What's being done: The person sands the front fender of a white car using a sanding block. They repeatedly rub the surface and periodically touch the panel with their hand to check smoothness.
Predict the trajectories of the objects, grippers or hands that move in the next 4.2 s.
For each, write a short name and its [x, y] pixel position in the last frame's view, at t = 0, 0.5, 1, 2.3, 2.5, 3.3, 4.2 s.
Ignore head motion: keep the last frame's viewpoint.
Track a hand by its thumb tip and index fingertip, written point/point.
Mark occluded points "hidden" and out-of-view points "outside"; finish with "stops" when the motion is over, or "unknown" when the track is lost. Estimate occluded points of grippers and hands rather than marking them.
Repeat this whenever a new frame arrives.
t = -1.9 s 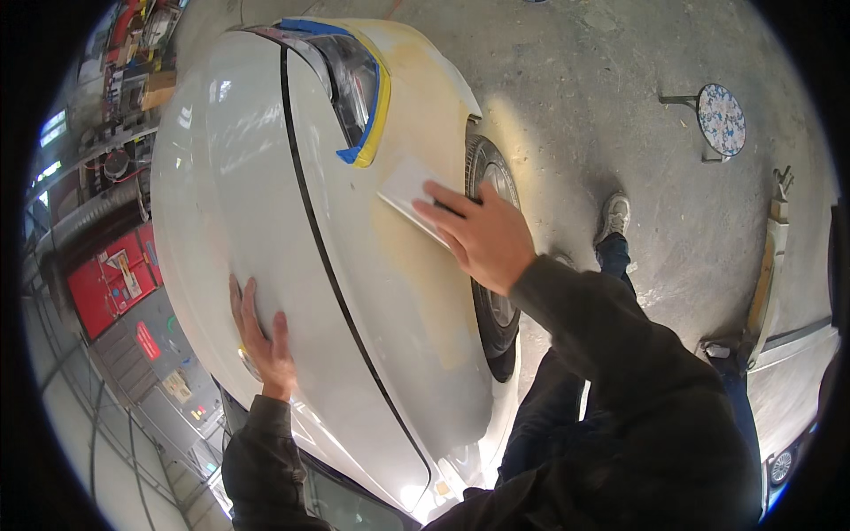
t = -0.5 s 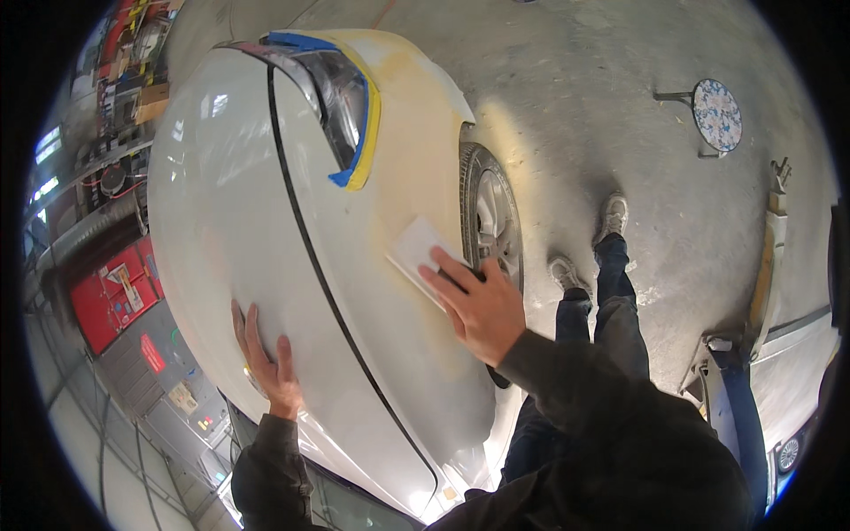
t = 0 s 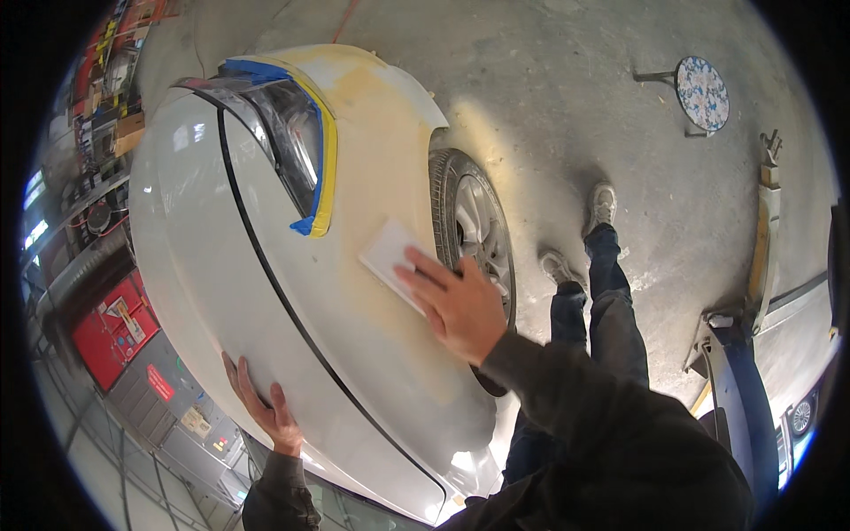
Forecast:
white sanding block with black handle: [417, 276] [429, 203] [427, 250] [462, 374] [431, 303] [471, 346] [453, 327]
left hand: [272, 386]/[239, 356] [271, 383]/[238, 353] [271, 385]/[238, 355] [265, 368]/[235, 340] [262, 363]/[233, 334] [260, 367]/[230, 338] [267, 386]/[232, 355]
right hand: [418, 295]/[401, 268] [422, 191]/[410, 163] [432, 272]/[411, 240] [473, 387]/[446, 372] [447, 312]/[417, 294] [480, 358]/[457, 350] [461, 340]/[432, 327]

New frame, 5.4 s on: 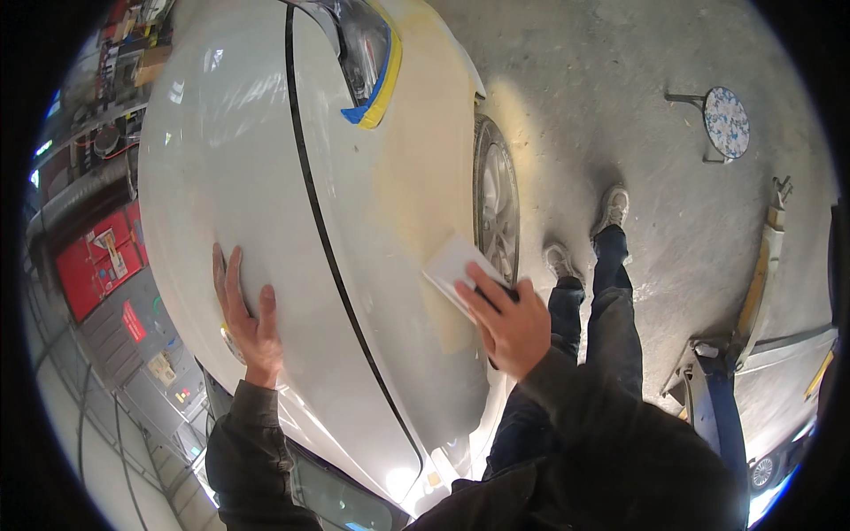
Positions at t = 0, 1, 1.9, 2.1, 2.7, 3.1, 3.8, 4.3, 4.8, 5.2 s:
white sanding block with black handle: [474, 287] [446, 159] [463, 160] [463, 131] [489, 139] [468, 111] [565, 123] [579, 140] [536, 148] [476, 197]
right hand: [481, 309]/[460, 283] [449, 186]/[431, 149] [466, 165]/[453, 136] [463, 127]/[452, 102] [491, 139]/[473, 116] [469, 117]/[446, 96] [564, 119]/[552, 106] [578, 138]/[567, 126] [540, 148]/[523, 136] [486, 202]/[464, 195]

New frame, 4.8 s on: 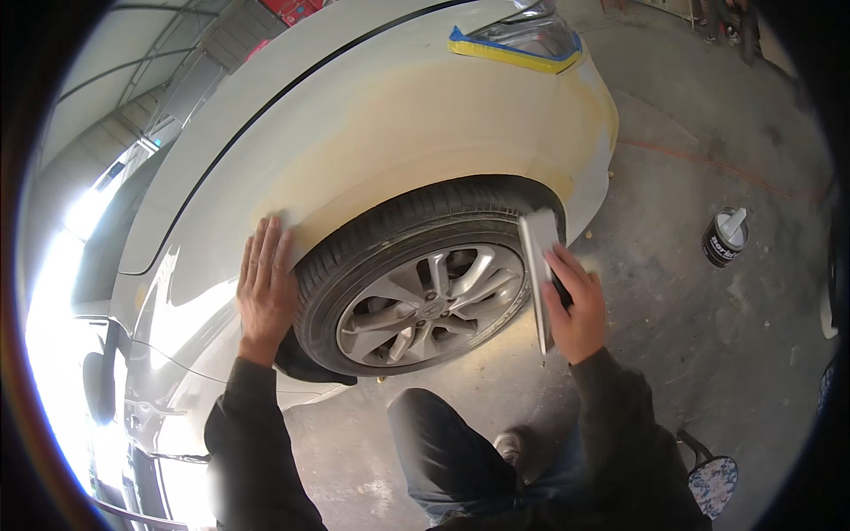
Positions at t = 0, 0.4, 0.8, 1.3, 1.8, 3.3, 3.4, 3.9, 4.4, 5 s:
white sanding block with black handle: [546, 279] [446, 192] [403, 214] [419, 207] [400, 216] [360, 244] [377, 232] [383, 210] [445, 173] [545, 201]
left hand: [279, 269]/[285, 226] [285, 269]/[275, 204] [284, 268]/[277, 205] [283, 270]/[274, 207] [282, 266]/[279, 203] [274, 262]/[270, 210] [272, 264]/[268, 212] [265, 270]/[257, 216] stops
right hand: [548, 286]/[549, 254] [446, 215]/[439, 169] [407, 247]/[388, 204] [432, 231]/[412, 189] [407, 248]/[383, 206] [354, 270]/[329, 242] [371, 261]/[342, 237] [362, 245]/[350, 204] [434, 213]/[421, 164] [547, 195]/[552, 167]

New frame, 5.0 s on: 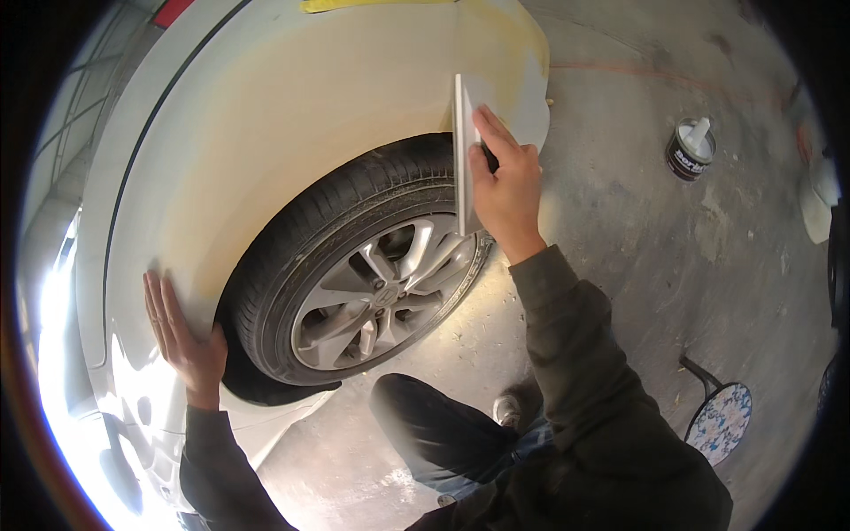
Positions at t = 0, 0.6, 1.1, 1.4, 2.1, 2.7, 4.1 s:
white sanding block with black handle: [471, 154] [566, 233] [572, 309] [559, 314] [524, 322] [546, 309] [539, 316]
left hand: [194, 322]/[161, 275] [264, 236]/[226, 164] [471, 140]/[483, 88] [398, 160]/[388, 83] [421, 142]/[457, 74] [307, 229]/[329, 131] [332, 199]/[364, 112]
right hand: [472, 147]/[471, 112] [565, 227]/[570, 200] [572, 307]/[576, 284] [557, 312]/[559, 288] [520, 321]/[524, 298] [543, 307]/[547, 286] [535, 313]/[536, 293]

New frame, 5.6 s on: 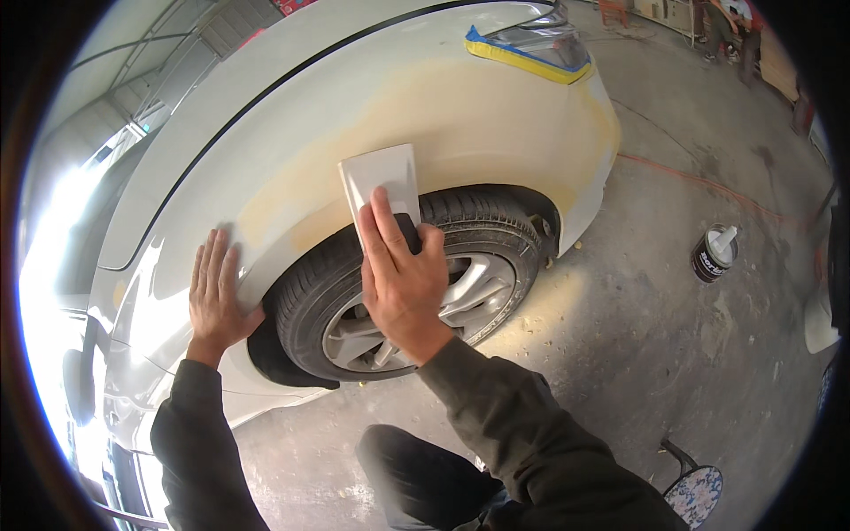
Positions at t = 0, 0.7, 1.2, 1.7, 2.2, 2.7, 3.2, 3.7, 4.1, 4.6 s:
white sanding block with black handle: [388, 220] [509, 206] [480, 262] [449, 243] [456, 239] [415, 217] [404, 238] [369, 253] [344, 278] [330, 278]
right hand: [372, 252]/[363, 209] [501, 208]/[518, 174] [511, 251]/[504, 225] [486, 222]/[463, 203] [495, 225]/[479, 201] [465, 202]/[444, 179] [437, 211]/[415, 192] [407, 219]/[380, 198] [388, 223]/[353, 213] [372, 235]/[341, 215]

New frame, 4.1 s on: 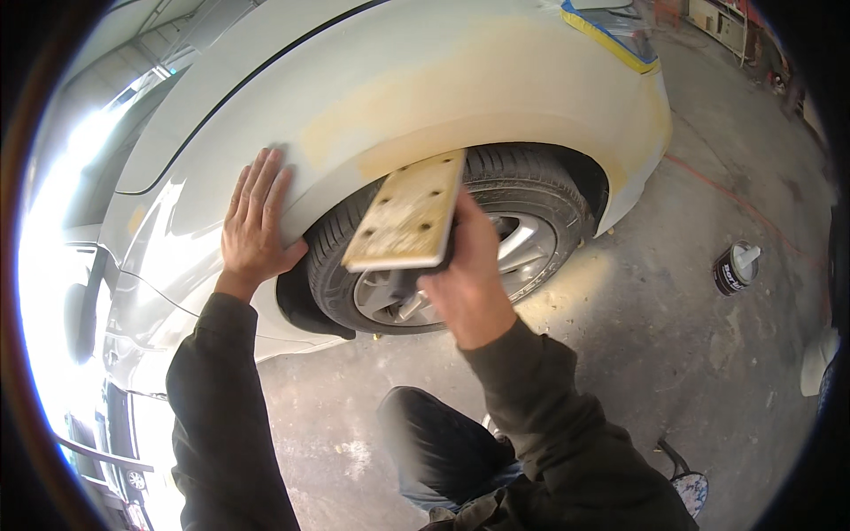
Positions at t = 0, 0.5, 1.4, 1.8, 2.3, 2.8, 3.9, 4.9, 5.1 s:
white sanding block with black handle: [410, 216] [394, 215] [518, 163] [539, 163] [478, 214] [618, 358] [634, 332] [617, 349] [603, 342]
left hand: [290, 233]/[291, 165] [289, 233]/[289, 167] [264, 231]/[266, 171] [270, 226]/[273, 168] [270, 222]/[272, 167] [557, 203]/[530, 143] [624, 176]/[636, 165] [562, 159]/[554, 139] [484, 180]/[468, 151]
right hand: [467, 168]/[431, 152] [447, 177]/[417, 152] [545, 154]/[532, 135] [561, 165]/[552, 142] [508, 177]/[484, 162] [637, 340]/[617, 333] [652, 355]/[635, 349] [634, 356]/[620, 353] [616, 345]/[601, 341]

